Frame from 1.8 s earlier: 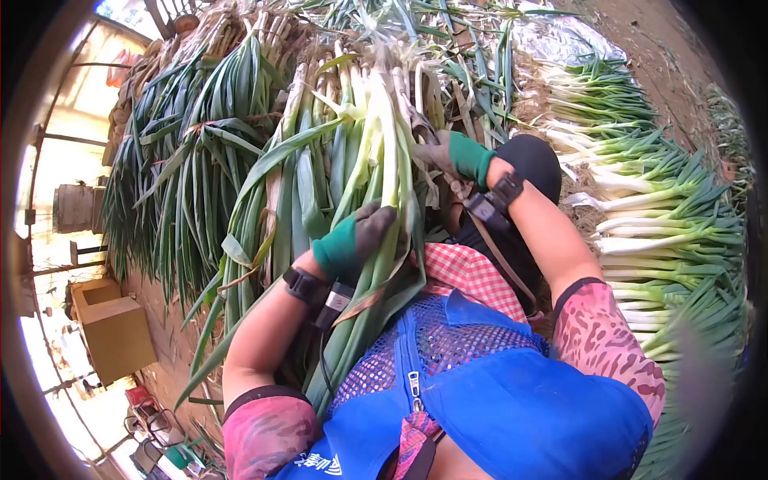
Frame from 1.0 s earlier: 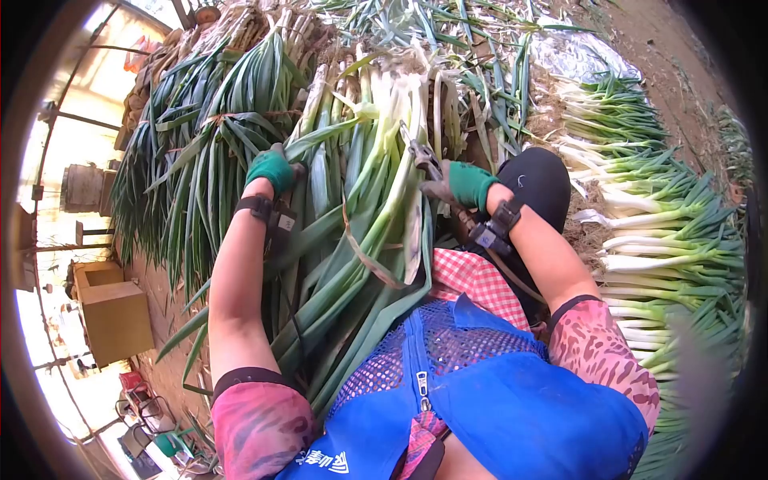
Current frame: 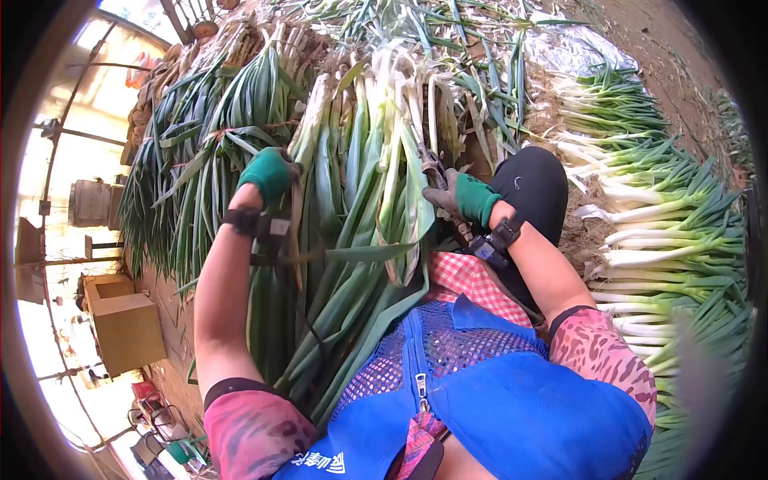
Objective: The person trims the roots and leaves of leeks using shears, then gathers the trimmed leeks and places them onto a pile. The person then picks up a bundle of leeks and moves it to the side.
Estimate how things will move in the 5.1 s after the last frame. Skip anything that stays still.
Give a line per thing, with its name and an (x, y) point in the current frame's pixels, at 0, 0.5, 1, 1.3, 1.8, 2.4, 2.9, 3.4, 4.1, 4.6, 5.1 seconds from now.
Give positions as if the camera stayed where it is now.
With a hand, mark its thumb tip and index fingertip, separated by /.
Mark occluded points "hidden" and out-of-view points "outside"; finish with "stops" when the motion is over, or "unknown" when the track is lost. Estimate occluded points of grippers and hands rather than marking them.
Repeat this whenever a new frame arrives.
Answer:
metal trimming tool with hose: (436, 175) (439, 166) (431, 172) (427, 172) (431, 206) (419, 145) (420, 131) (429, 175) (438, 179) (422, 192) (394, 216)
bunch of thick leeks: (372, 222) (372, 222) (372, 222) (338, 185) (368, 205) (371, 204) (365, 203) (360, 217) (326, 205) (333, 211) (334, 212)
left hand: (302, 168)/(291, 168) (305, 175)/(288, 174) (312, 190)/(297, 188) (353, 139)/(342, 146) (383, 161)/(361, 170) (378, 168)/(359, 176) (373, 171)/(361, 180) (341, 165)/(326, 178) (317, 175)/(311, 178) (335, 181)/(323, 186) (327, 176)/(328, 173)
right hand: (428, 193)/(447, 182) (429, 183)/(451, 181) (423, 189)/(444, 183) (419, 194)/(435, 188) (427, 236)/(439, 232) (407, 154)/(425, 167) (409, 140)/(419, 143) (424, 194)/(439, 202) (430, 202)/(447, 204) (420, 224)/(428, 223) (399, 254)/(414, 240)

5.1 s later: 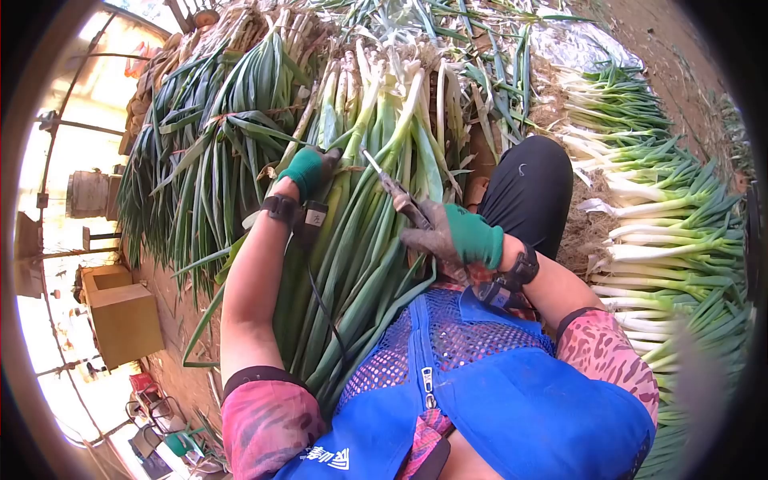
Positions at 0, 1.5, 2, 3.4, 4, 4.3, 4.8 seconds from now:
metal trimming tool with hose: (403, 202) (398, 114) (458, 162) (370, 178) (385, 114) (383, 96) (396, 90)
bunch of thick leeks: (338, 198) (343, 199) (343, 199) (322, 185) (323, 182) (323, 181) (328, 174)
left hand: (333, 161)/(333, 158) (307, 146)/(300, 151) (283, 195)/(278, 189) (317, 144)/(305, 147) (317, 156)/(309, 160) (319, 156)/(310, 161) (324, 156)/(311, 156)
right hand: (408, 240)/(423, 226) (392, 136)/(415, 146) (457, 187)/(448, 178) (370, 214)/(394, 208) (390, 137)/(383, 129) (369, 107)/(387, 117) (385, 111)/(403, 112)

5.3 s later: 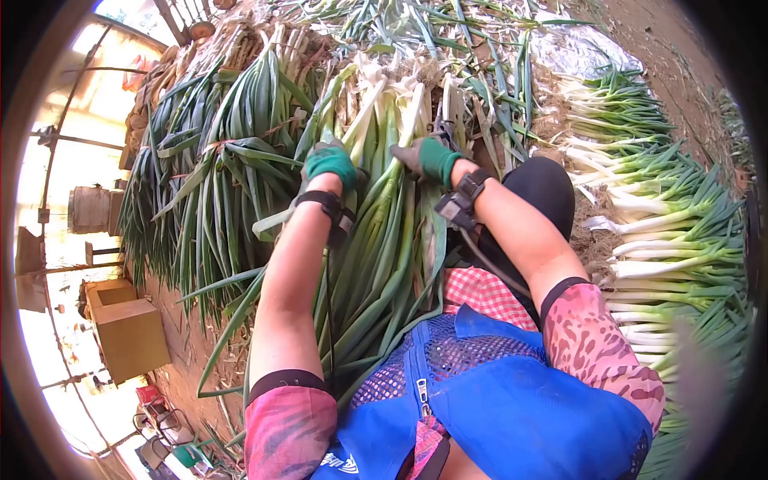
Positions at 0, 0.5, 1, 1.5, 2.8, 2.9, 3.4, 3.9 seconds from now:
bunch of thick leeks: (354, 186) (324, 179) (354, 170) (327, 188) (308, 220) (323, 218) (314, 227) (317, 263)
left hand: (362, 172)/(333, 149) (324, 155)/(335, 131) (361, 190)/(317, 165) (308, 182)/(297, 169) (289, 290)/(317, 223) (304, 309)/(336, 236) (297, 291)/(320, 236) (308, 324)/(315, 282)
right hand: (394, 152)/(412, 150) (334, 141)/(347, 130) (394, 164)/(412, 156) (353, 126)/(362, 139) (316, 58)/outside (333, 48)/(357, 2) outside outside

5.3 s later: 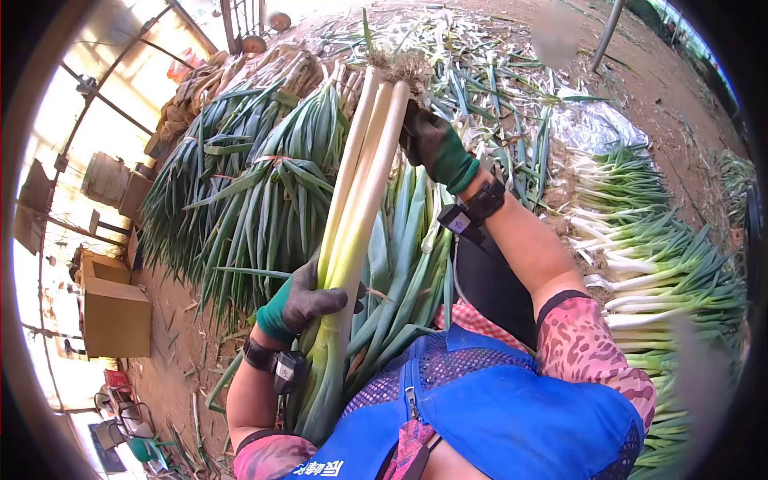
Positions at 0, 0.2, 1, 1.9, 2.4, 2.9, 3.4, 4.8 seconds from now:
bunch of thick leeks: (340, 270) (338, 283) (364, 238) (596, 326) (680, 357) (674, 338) (662, 297) (662, 297)
left hand: (345, 298)/(353, 264) (339, 318)/(349, 283) (332, 283)/(347, 254) unknown
right hand: (406, 137)/(401, 124) (504, 59)/(495, 67) (409, 110)/(381, 103) unknown

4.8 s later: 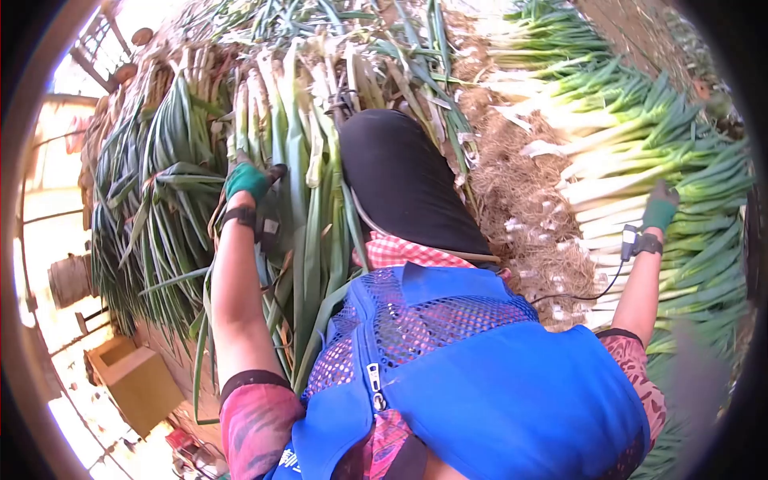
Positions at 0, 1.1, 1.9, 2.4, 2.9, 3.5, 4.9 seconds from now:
bunch of leeks with loose skins: (302, 180) (306, 176) (327, 174) (330, 171) (315, 172) (316, 150) (296, 171)
left hand: (278, 170)/(235, 151) (302, 170)/(287, 159) (345, 165)/(328, 159) (328, 163)/(331, 154) (292, 148)/(290, 143) (286, 139)/(292, 126) (257, 165)/(260, 144)
right hand: (664, 181)/(663, 180) (320, 166)/(363, 153) (341, 134)/(352, 142) (330, 140)/(327, 133) (327, 130)/(320, 137) (343, 116)/(327, 108) (329, 106)/(308, 112)

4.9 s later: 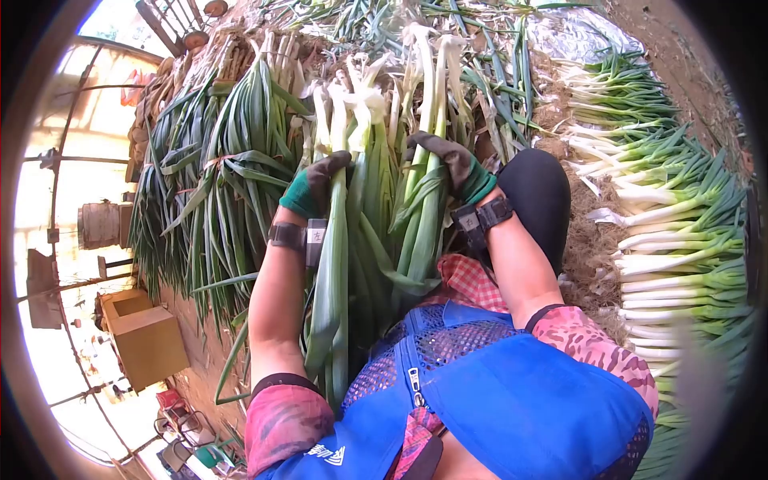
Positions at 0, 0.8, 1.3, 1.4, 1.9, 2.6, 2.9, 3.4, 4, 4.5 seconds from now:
bunch of leeks with loose skins: (390, 198) (335, 199) (384, 178) (392, 180) (384, 166) (398, 154) (405, 121) (412, 83) (450, 65) (446, 55)
left hand: (347, 180)/(353, 158) (258, 140)/(270, 145) (373, 157)/(390, 151) (376, 159)/(385, 157) (367, 152)/(383, 147) (402, 134)/(421, 123) (435, 101)/(434, 85) (382, 4)/outside (416, 64)/(426, 51) (402, 82)/(413, 78)
right hand: (436, 141)/(411, 140) (381, 135)/(364, 121) (402, 148)/(404, 150) (416, 134)/(410, 139) (387, 145)/(381, 142) (413, 118)/(408, 104) (417, 44)/(399, 42) outside outside outside

